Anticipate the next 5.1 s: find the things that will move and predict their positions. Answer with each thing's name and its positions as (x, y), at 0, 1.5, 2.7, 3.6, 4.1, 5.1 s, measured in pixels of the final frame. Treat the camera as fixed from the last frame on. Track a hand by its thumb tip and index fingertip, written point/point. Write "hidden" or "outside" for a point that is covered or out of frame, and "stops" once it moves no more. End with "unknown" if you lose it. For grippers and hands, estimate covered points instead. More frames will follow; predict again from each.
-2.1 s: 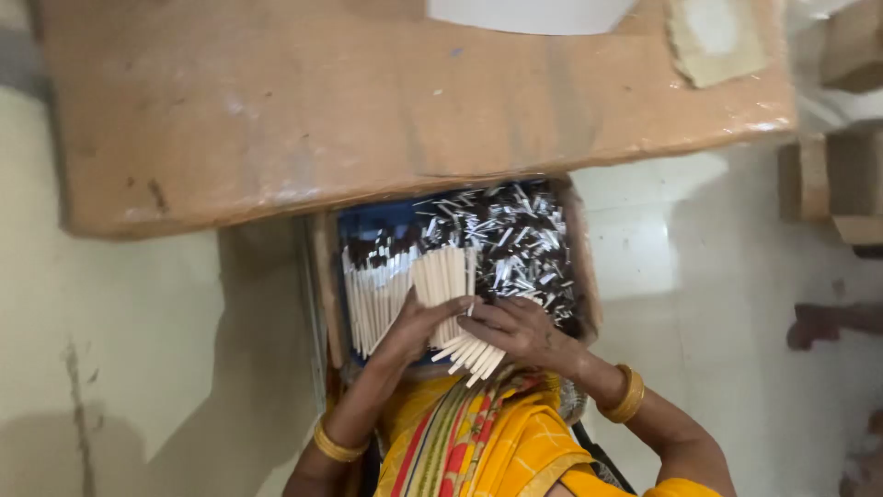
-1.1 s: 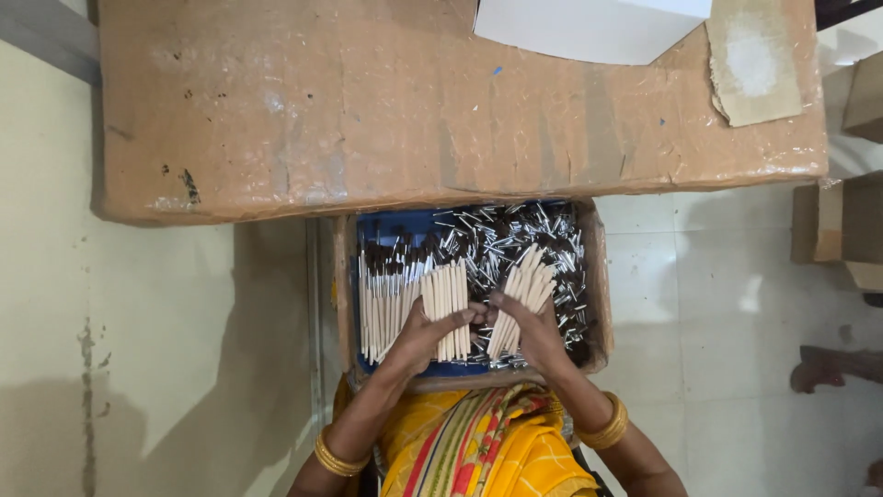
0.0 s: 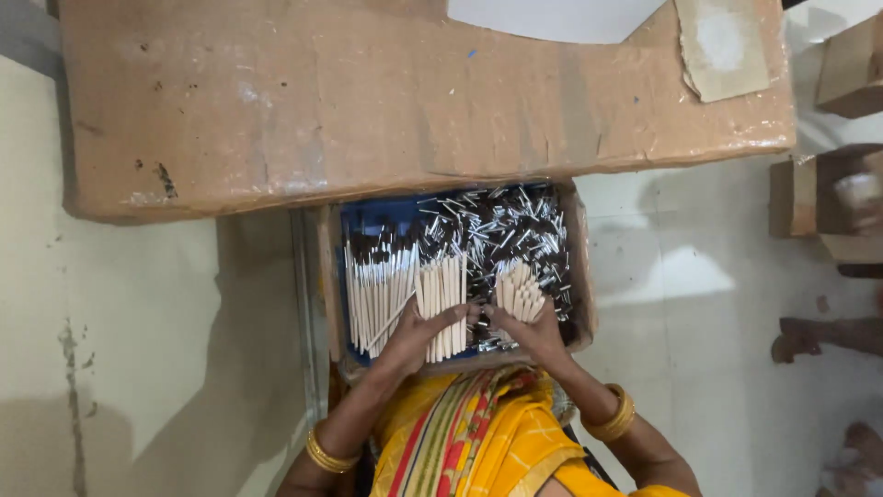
bundle of wooden brush handles: (476, 300) (480, 351) (470, 313) (456, 340) (475, 326) (468, 348)
left hand: (462, 313)/(405, 302) (471, 371)/(451, 355) (464, 342)/(460, 314) (451, 336)/(464, 303) (461, 327)/(465, 296) (461, 344)/(485, 299)
right hand: (493, 314)/(494, 304) (488, 351)/(483, 335) (463, 329)/(465, 303) (478, 357)/(460, 332) (492, 320)/(494, 304) (474, 370)/(478, 341)

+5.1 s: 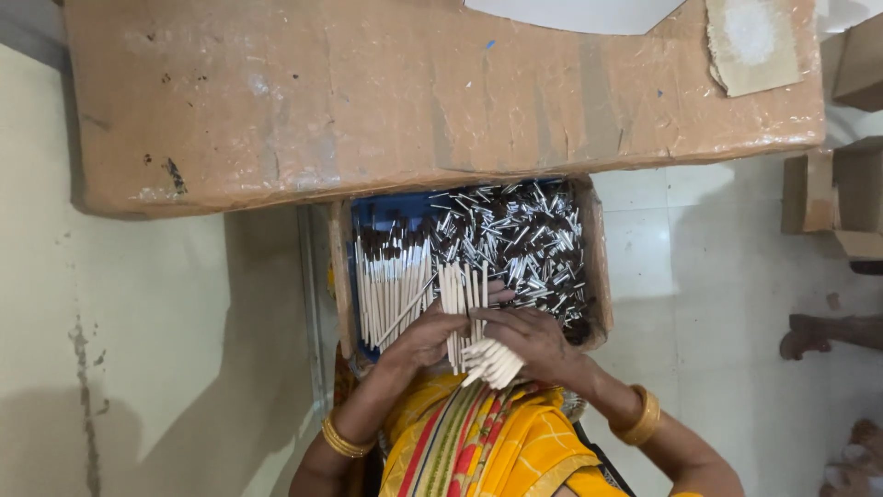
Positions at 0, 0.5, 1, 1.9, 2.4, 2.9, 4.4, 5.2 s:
bundle of wooden brush handles: (479, 335) (482, 337) (501, 325) (476, 342) (491, 302) (477, 328) (515, 43) (513, 142)
left hand: (472, 332)/(498, 286) (472, 314)/(485, 277) (482, 347)/(488, 309) (473, 329)/(494, 297) (476, 322)/(474, 301) (463, 307)/(476, 281) (565, 88)/outside (500, 139)/(513, 115)
right hand: (483, 358)/(489, 329) (503, 337)/(491, 326) (500, 333)/(495, 300) (479, 351)/(474, 322) (480, 318)/(483, 293) (487, 323)/(472, 299) (473, 101)/(477, 49) (461, 228)/(461, 240)

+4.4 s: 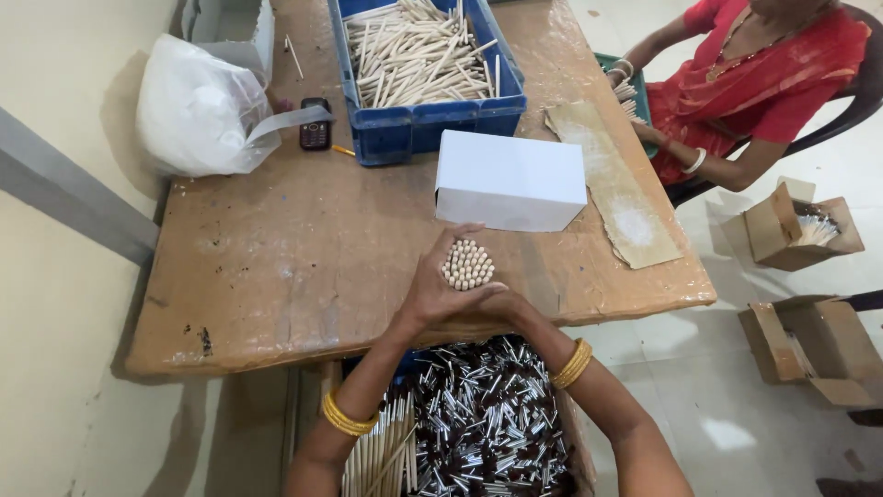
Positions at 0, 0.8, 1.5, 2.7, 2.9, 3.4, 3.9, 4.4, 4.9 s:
bundle of wooden brush handles: (468, 266) (473, 334) (554, 266) (602, 213) (584, 171) (529, 165) (531, 164) (553, 150) (643, 182)
white cardboard box: (509, 181) (509, 181) (516, 189) (425, 131) (380, 128) (324, 141) (334, 142) (453, 147) (509, 186)
left hand: (501, 295)/(484, 234) (465, 332)/(474, 313) (485, 207)/(455, 150) (375, 158)/(388, 149) (338, 149)/(361, 144) (292, 171)/(318, 161) (304, 159)/(322, 152) (384, 150)/(387, 140) (477, 214)/(451, 153)
right hand: (448, 302)/(446, 268) (441, 406)/(439, 416) (537, 242)/(548, 240) (603, 194)/(616, 195) (588, 150)/(604, 147) (516, 150)/(530, 150) (515, 150)/(527, 150) (549, 132)/(559, 129) (649, 156)/(661, 154)

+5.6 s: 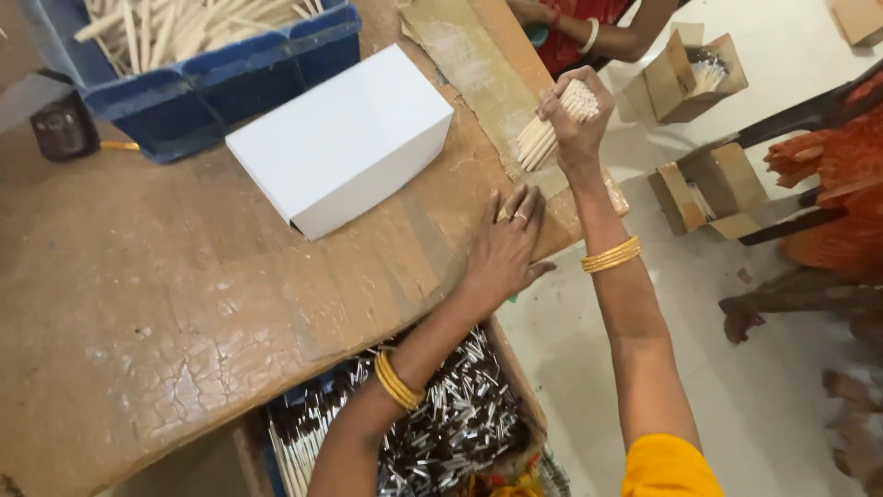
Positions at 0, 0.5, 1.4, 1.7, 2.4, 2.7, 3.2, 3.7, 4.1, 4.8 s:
bundle of wooden brush handles: (556, 124) (515, 55) outside outside outside outside outside outside outside outside
left hand: (551, 268)/(537, 197) (540, 272)/(526, 203) outside/(429, 460) outside/(360, 485) outside outside outside outside outside outside
right hand: (544, 93)/(560, 91) (503, 14)/(514, 9) outside outside (355, 396)/(349, 390) (339, 406)/(339, 397) (361, 431)/(361, 432) (362, 451)/(364, 456) (357, 381)/(341, 370) (351, 432)/(346, 438)

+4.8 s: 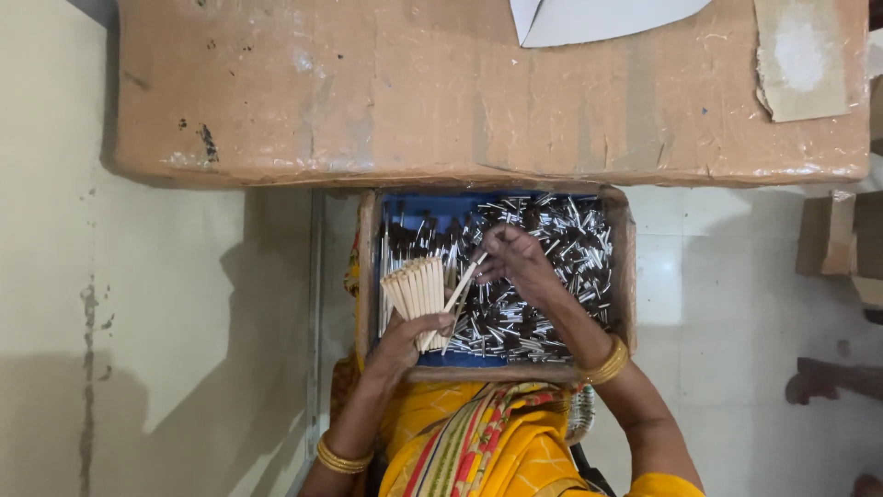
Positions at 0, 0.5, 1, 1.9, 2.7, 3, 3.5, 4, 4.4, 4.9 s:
bundle of wooden brush handles: (419, 297) (459, 313) (421, 305) (410, 304) (404, 313) (407, 314) (381, 307) (384, 306) (415, 302) (386, 300)
left hand: (446, 316)/(447, 295) (464, 324)/(459, 296) (444, 324)/(434, 299) (429, 324)/(420, 309) (431, 331)/(430, 314) (438, 331)/(432, 303) (406, 315)/(397, 298) (407, 318)/(401, 298) (436, 321)/(431, 301) (414, 306)/(402, 287)
right hand: (492, 241)/(485, 245) (485, 255)/(489, 263) (472, 266)/(470, 268) (469, 237)/(464, 215) (465, 255)/(461, 253) (452, 277)/(452, 277) (459, 302)/(437, 291) (455, 299)/(438, 298) (464, 268)/(451, 258) (463, 217)/(462, 208)

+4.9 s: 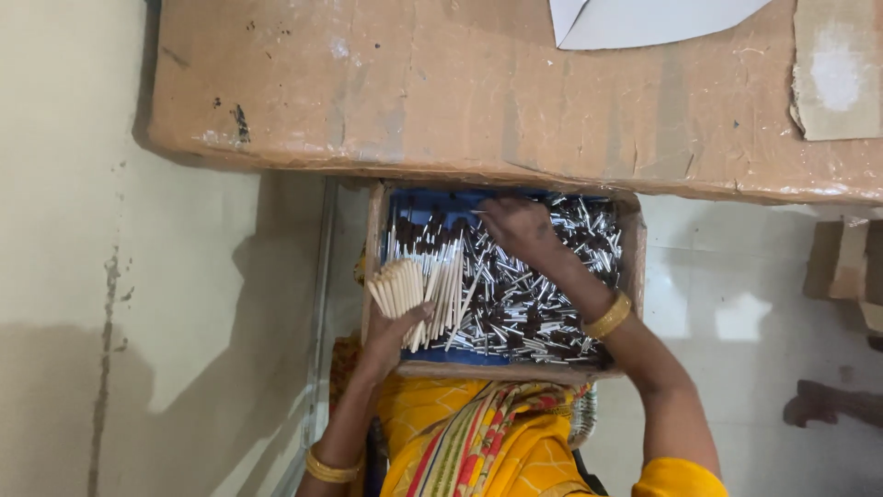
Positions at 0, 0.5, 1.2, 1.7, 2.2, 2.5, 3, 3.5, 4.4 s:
bundle of wooden brush handles: (400, 294) (433, 295) (412, 306) (430, 300) (436, 300) (449, 314) (415, 293) (422, 288) (439, 302)
left hand: (429, 303)/(417, 282) (461, 314)/(459, 296) (439, 320)/(428, 305) (457, 317)/(456, 301) (463, 321)/(459, 299) (450, 320)/(447, 301) (443, 309)/(435, 292) (451, 303)/(451, 290) (468, 324)/(466, 305)
right hand: (483, 217)/(483, 208) (496, 257)/(495, 260) (482, 218)/(475, 212) (491, 258)/(489, 257) (490, 272)/(493, 270) (479, 257)/(485, 267) (507, 210)/(513, 206) (511, 250)/(505, 248) (507, 272)/(502, 278)

